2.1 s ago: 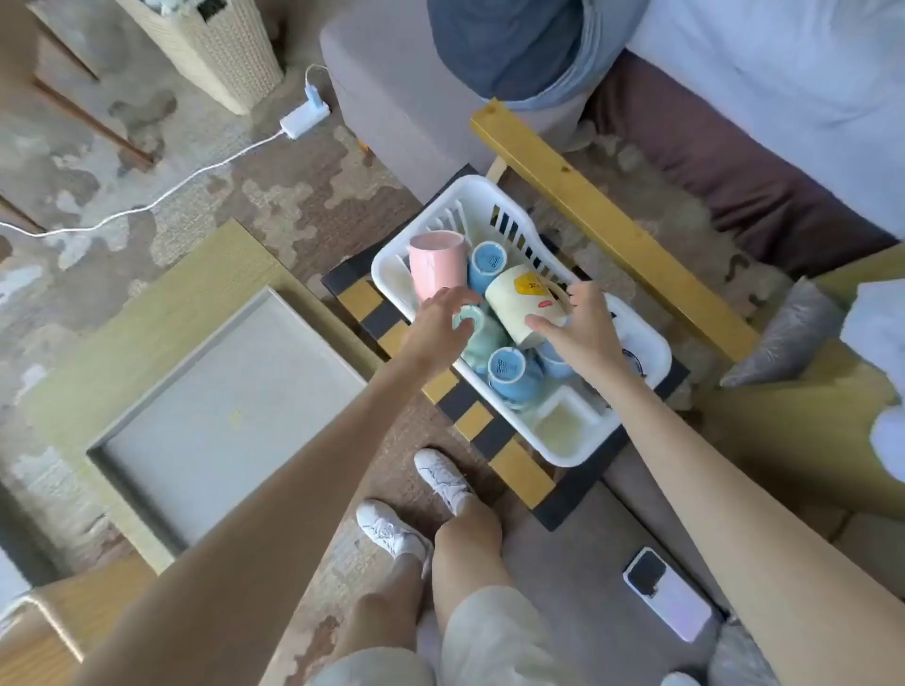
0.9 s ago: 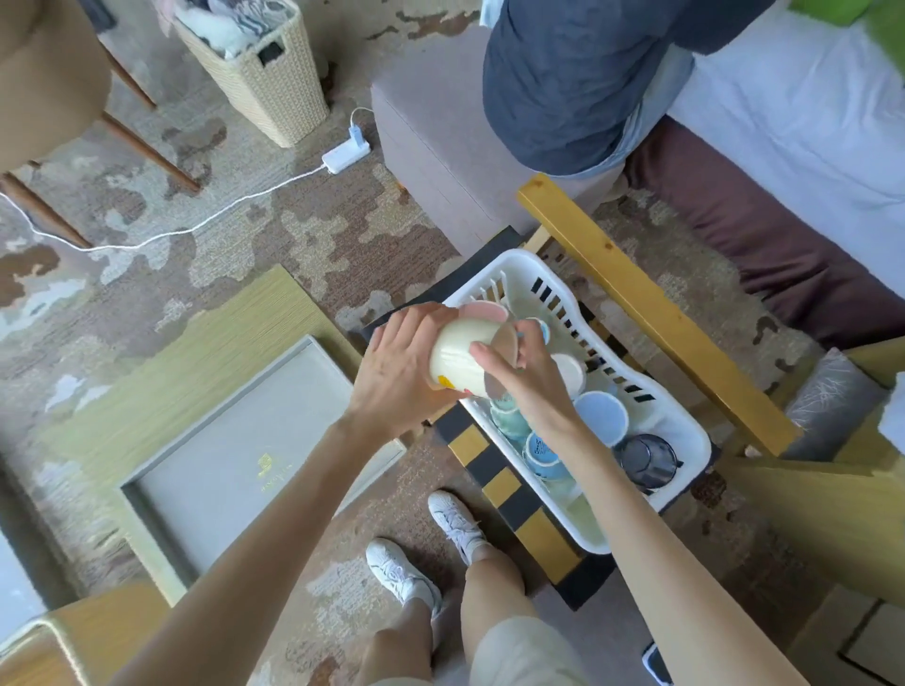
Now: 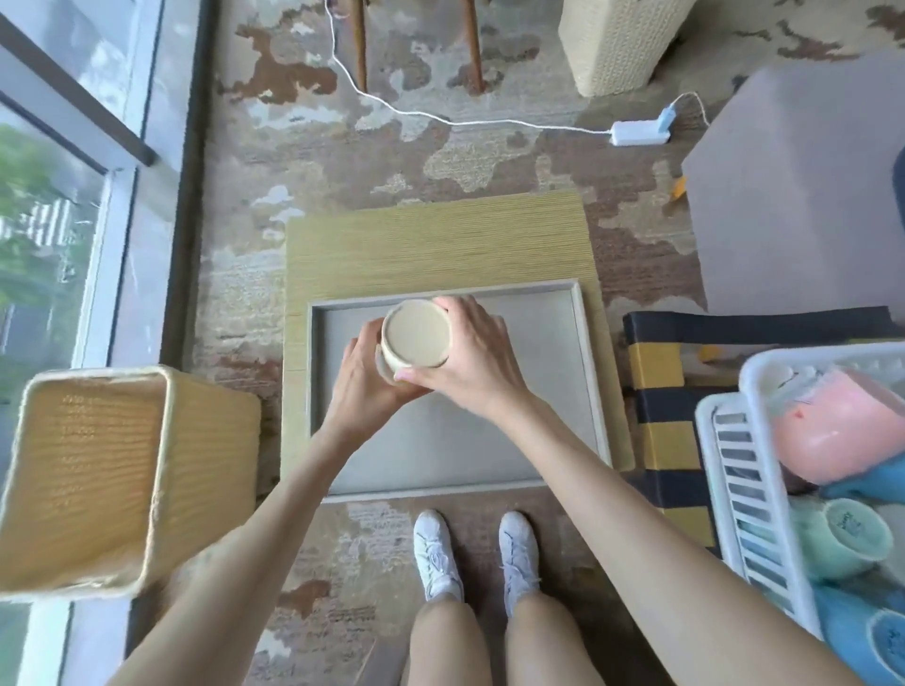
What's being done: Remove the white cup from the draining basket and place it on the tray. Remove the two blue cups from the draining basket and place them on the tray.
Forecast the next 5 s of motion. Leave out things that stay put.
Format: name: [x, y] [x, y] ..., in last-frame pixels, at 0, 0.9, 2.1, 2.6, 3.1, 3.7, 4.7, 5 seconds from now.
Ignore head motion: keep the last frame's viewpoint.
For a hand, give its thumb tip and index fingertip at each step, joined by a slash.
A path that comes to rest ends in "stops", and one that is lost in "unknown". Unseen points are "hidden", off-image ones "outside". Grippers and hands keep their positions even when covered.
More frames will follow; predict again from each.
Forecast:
cream mug with yellow print: [416, 339] [371, 319] [325, 289] stops
tapered blue mug: [863, 636] [863, 636] [863, 636] [863, 636] [865, 638] outside outside outside
wide light blue mug: [900, 646] [900, 646] [900, 646] [900, 646] [900, 646] [900, 646] outside outside
left hand: [439, 381]/[400, 322] [382, 378]/[353, 326] [414, 370]/[411, 342] [812, 532]/[824, 514] [830, 589]/[860, 570] outside outside outside
right hand: [397, 377]/[433, 306] [378, 348]/[384, 328] [476, 365]/[476, 338] [876, 596]/[879, 566] [845, 666]/[895, 613] outside [890, 648]/outside outside

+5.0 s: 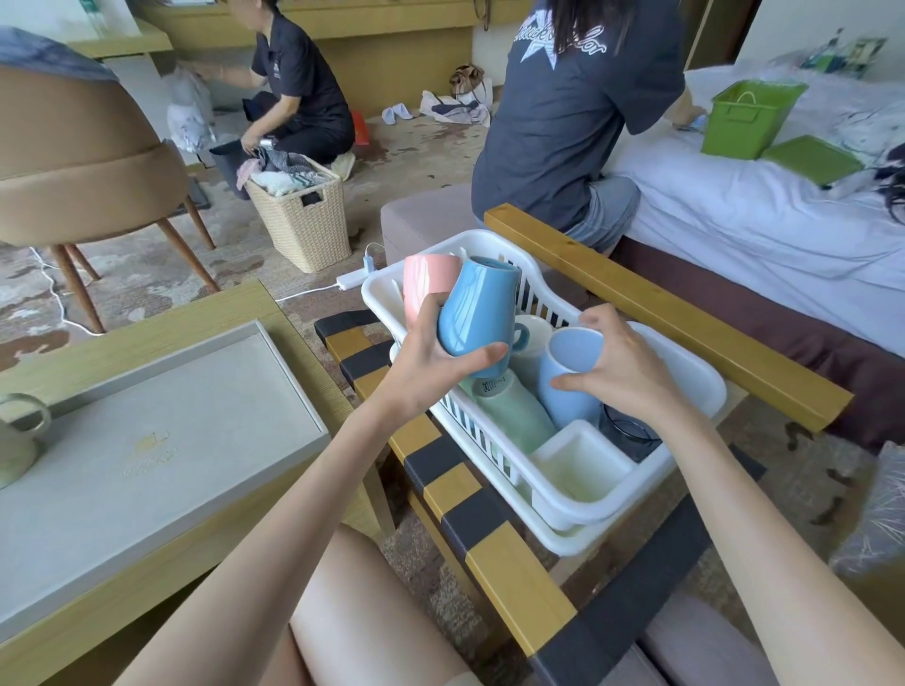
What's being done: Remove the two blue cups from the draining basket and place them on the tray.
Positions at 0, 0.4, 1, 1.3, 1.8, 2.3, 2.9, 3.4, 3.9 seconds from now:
tapered blue mug: [478, 314] [478, 311] [422, 286] [300, 293] [130, 415] [121, 441] [82, 461] outside outside
wide light blue mug: [574, 376] [578, 354] [555, 293] [409, 295] [228, 389] [204, 403] [186, 408] [87, 435] [34, 431]
left hand: [502, 347]/[468, 304] [503, 342]/[465, 298] [448, 316]/[409, 275] [339, 325]/[293, 282] [172, 432]/[114, 410] [161, 459]/[101, 437] [112, 456]/[60, 441] [7, 502]/outside outside
right hand: [551, 380]/[580, 321] [566, 343]/[603, 293] [572, 281]/[620, 252] [425, 288]/[473, 250] [222, 393]/[268, 341] [192, 413]/[203, 346] [168, 436]/[208, 370] [67, 471]/[110, 400] outside/[55, 399]

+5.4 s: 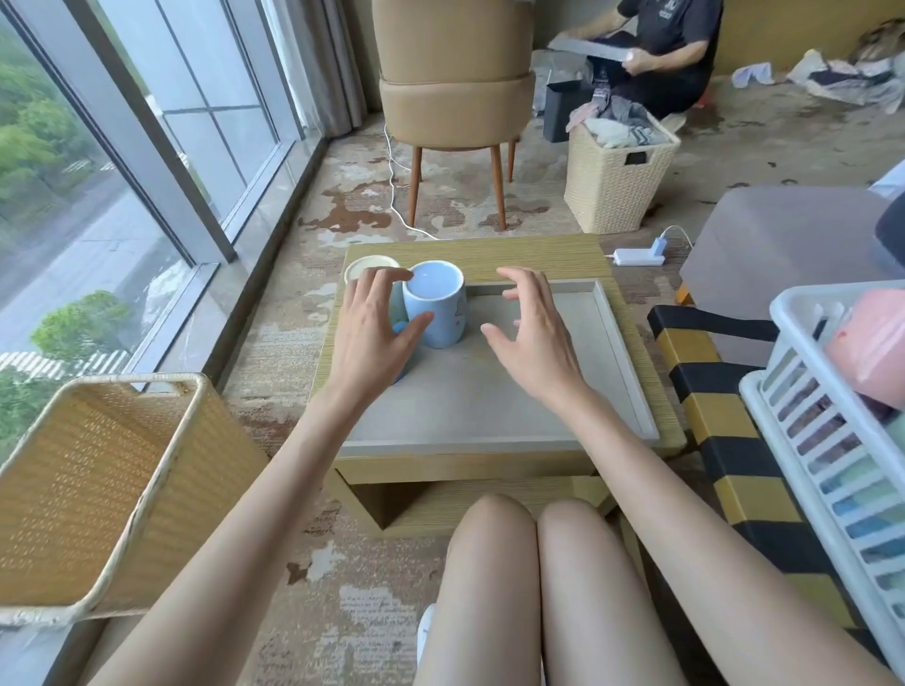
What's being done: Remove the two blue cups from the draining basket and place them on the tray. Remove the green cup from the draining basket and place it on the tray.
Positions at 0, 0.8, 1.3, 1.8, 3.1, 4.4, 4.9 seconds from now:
tapered green mug: outside outside outside outside [497, 354] [384, 393] [365, 395]
left hand: [427, 316]/[406, 282] outside [904, 437]/[889, 386] outside [513, 398]/[478, 339] [357, 338]/[365, 327] [356, 339]/[365, 326]
right hand: [488, 327]/[500, 274] outside outside outside [480, 354]/[518, 330] [355, 418]/[393, 364] [337, 429]/[373, 370]

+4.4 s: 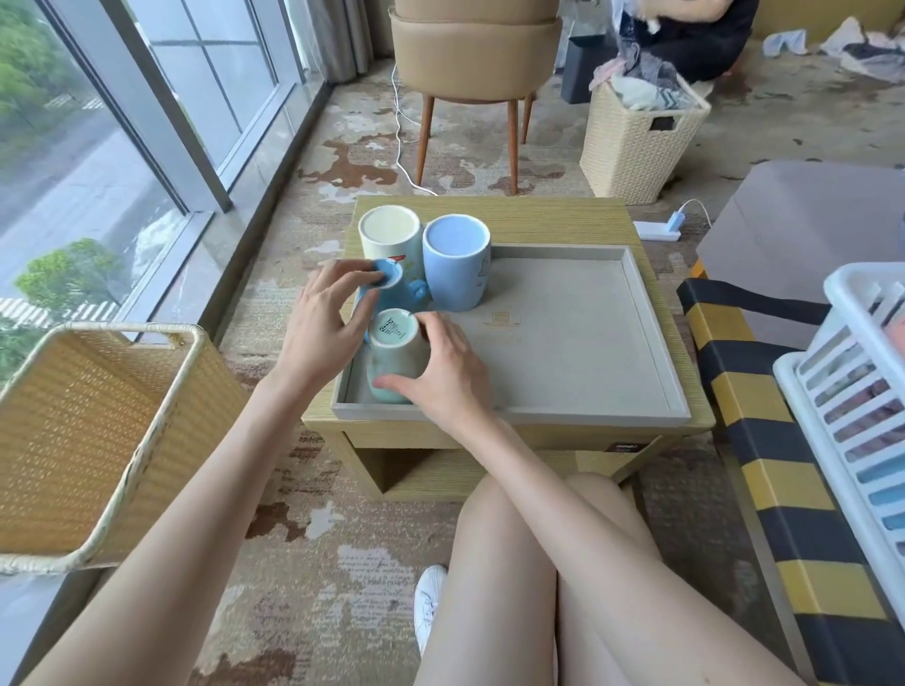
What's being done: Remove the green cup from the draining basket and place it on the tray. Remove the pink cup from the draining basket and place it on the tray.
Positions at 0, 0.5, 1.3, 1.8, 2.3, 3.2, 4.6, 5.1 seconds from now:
tapered green mug: [396, 355] [374, 356] [377, 364] stops
pink mug: [896, 337] [896, 337] [896, 337] outside outside outside [609, 309] [571, 319]
left hand: [375, 293]/[382, 282] [373, 294]/[382, 280] [790, 326]/[792, 324] outside outside outside [665, 335]/[624, 256] [600, 346]/[572, 270]
right hand: [369, 380]/[411, 324] [349, 390]/[389, 329] outside outside outside outside [592, 368]/[657, 281] [560, 369]/[615, 290]

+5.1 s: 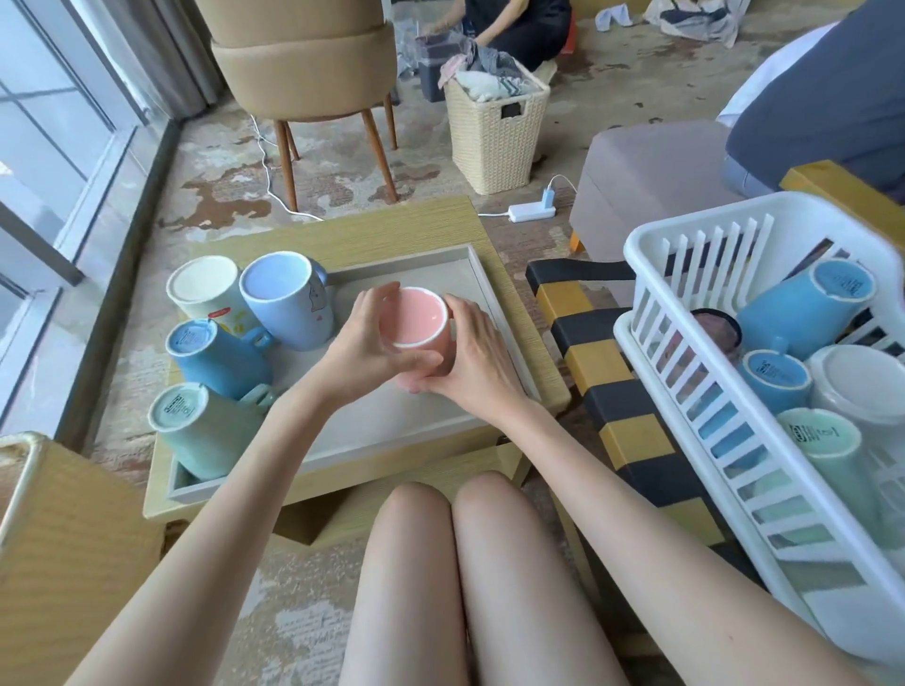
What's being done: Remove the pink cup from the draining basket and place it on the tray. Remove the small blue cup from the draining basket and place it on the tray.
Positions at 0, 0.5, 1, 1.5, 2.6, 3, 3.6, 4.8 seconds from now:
pink mug: [416, 334] [400, 331] [365, 295] [358, 286] [356, 271] stops
small tapered blue mug: [806, 307] [806, 307] [806, 307] [806, 307] [806, 307] [806, 307] [799, 307] [779, 285]
left hand: [436, 358]/[399, 287] [328, 314]/[271, 248] [310, 311]/[274, 241] [296, 307]/[277, 239] [329, 258]/[328, 224] [569, 238]/[574, 235] [747, 334]/[736, 343] [806, 361]/[763, 264]
right hand: [408, 388]/[445, 297] [370, 355]/[413, 274] [347, 317]/[369, 242] [339, 301]/[374, 245] [402, 267]/[418, 213] [638, 238]/[643, 208] [790, 320]/[849, 262] [762, 290]/[820, 243]

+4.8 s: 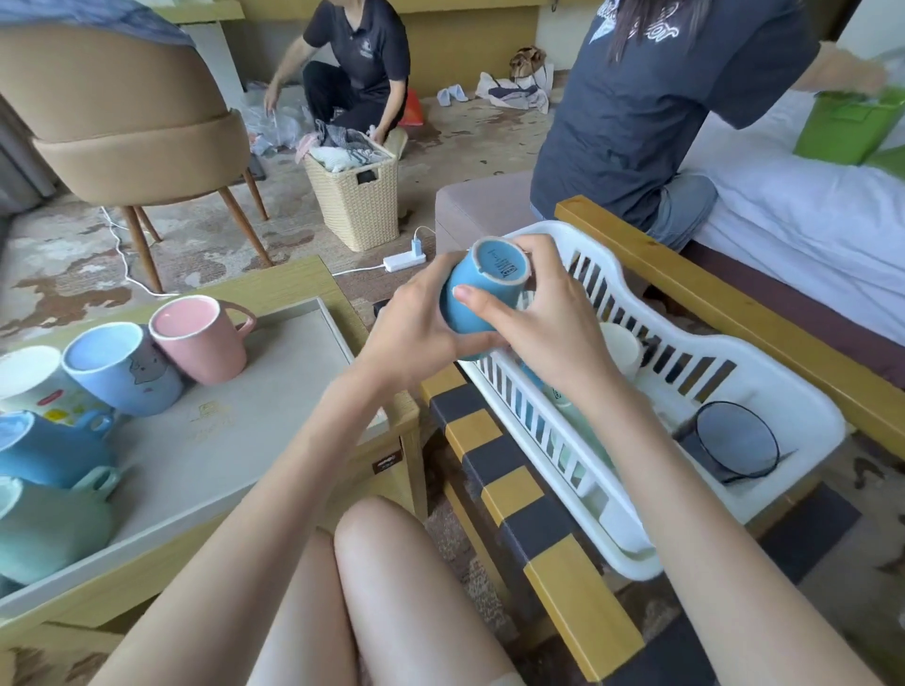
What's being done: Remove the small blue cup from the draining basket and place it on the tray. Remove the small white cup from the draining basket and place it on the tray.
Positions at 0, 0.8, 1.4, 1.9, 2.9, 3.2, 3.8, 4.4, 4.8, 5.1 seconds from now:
small tapered blue mug: [484, 286] [303, 383] [297, 388] [288, 388] [141, 430] [131, 424] stops
small white cup: [619, 351] [619, 351] [619, 351] [619, 351] [619, 351] [619, 351] [619, 351] [619, 351] [619, 351] [596, 355]
left hand: [509, 334]/[480, 273] [323, 414]/[296, 367] [289, 419]/[264, 360] [311, 420]/[276, 381] [40, 447]/[26, 416] [32, 456]/[27, 417] [52, 427]/[45, 390] [445, 327]/[460, 318] [532, 347]/[536, 346] [547, 346]/[550, 339]
right hand: [459, 290]/[498, 254] [281, 395]/[299, 351] [277, 389]/[282, 345] [257, 396]/[277, 353] [107, 451]/[135, 390] [120, 447]/[131, 383] [141, 417]/[153, 358] [503, 350]/[509, 330] [622, 381]/[611, 317] [597, 393]/[589, 320]

